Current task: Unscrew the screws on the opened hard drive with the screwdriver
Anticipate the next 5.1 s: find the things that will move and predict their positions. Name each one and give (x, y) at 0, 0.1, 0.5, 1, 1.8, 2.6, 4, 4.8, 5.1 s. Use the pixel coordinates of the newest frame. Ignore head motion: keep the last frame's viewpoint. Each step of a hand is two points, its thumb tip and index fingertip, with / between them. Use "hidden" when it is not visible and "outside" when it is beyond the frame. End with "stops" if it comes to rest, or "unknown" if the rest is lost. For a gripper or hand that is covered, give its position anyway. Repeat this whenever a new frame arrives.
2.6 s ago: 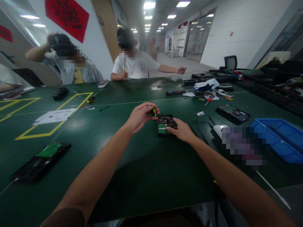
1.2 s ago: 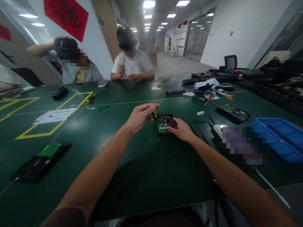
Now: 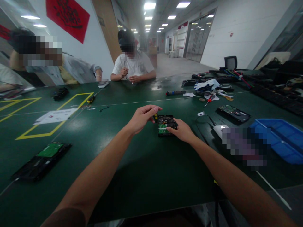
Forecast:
left hand: (158, 108)/(161, 110) (158, 108)/(161, 108) (155, 107)/(156, 108) (153, 107)/(157, 107) (155, 106)/(159, 108) (153, 106)/(155, 107) (155, 107)/(156, 108) stops

